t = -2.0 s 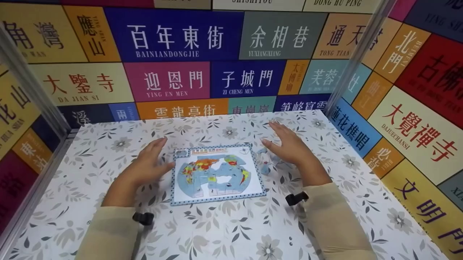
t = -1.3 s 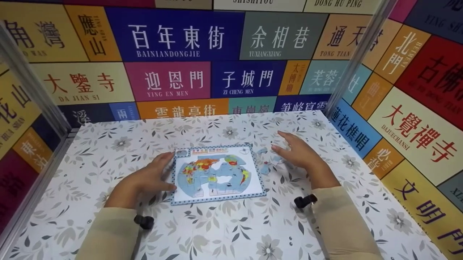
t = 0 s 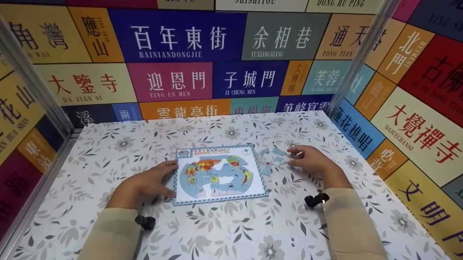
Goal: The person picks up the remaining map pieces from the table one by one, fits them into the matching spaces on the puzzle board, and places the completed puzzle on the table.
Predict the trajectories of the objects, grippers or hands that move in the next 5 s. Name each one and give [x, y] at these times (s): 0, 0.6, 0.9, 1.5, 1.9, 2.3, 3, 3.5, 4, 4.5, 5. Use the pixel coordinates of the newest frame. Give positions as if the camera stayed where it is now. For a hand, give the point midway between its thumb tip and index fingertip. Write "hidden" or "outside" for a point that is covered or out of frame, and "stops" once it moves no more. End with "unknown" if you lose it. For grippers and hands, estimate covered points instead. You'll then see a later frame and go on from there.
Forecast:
light blue map edge piece: [292, 163] [291, 164] [291, 164] [291, 164] [292, 166] [293, 166] [291, 164] [280, 160] [269, 158] [260, 157] [251, 158]
right hand: [291, 154] [294, 161] [295, 162] [295, 163] [298, 165] [299, 166] [296, 162] [287, 160] [277, 157] [265, 157] [257, 158]

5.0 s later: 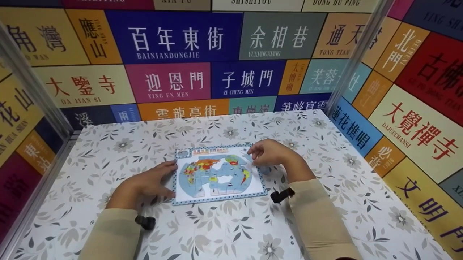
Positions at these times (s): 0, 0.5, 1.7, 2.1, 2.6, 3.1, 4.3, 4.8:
light blue map edge piece: [250, 157] [248, 162] [248, 165] stops
right hand: [256, 157] [254, 162] [254, 165] [253, 165] stops

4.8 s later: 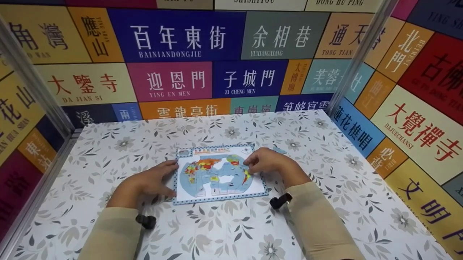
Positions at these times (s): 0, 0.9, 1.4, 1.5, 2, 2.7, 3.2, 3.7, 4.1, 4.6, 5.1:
right hand: [251, 165] [251, 166] [258, 157] [260, 154] [274, 147] [284, 151] [282, 156] [282, 157] [282, 158] [281, 156] [274, 154]

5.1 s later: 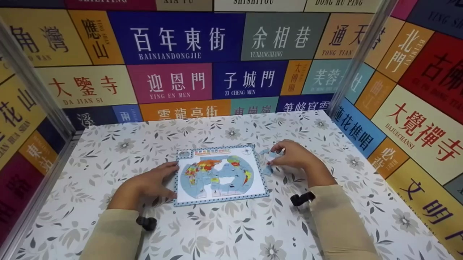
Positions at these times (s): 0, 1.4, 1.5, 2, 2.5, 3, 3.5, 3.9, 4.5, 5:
light blue ocean puzzle piece: [271, 157] [219, 173] [215, 174] [207, 179] [207, 184] [207, 187] stops
right hand: [274, 154] [223, 172] [219, 173] [211, 178] [211, 183] [212, 186] stops

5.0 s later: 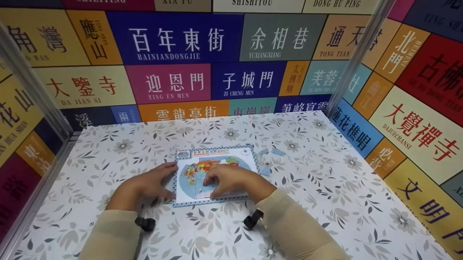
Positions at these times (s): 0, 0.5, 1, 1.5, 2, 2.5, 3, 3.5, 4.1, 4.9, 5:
right hand: [212, 189] [212, 188] [213, 187] [223, 173] [242, 162] [260, 151] [275, 144] [282, 146] stops

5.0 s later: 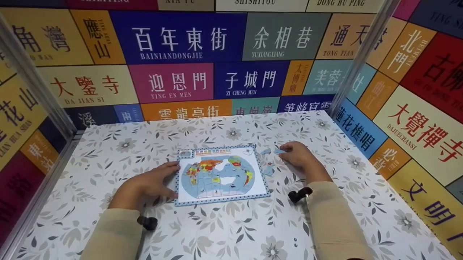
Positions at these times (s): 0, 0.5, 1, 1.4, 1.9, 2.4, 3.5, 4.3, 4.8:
elongated blue puzzle piece: [279, 151] [279, 151] [275, 149] [269, 146] [254, 148] [240, 156] [227, 172] [227, 179] [227, 179]
right hand: [284, 148] [284, 149] [281, 146] [275, 143] [260, 146] [245, 154] [232, 169] [232, 176] [232, 178]

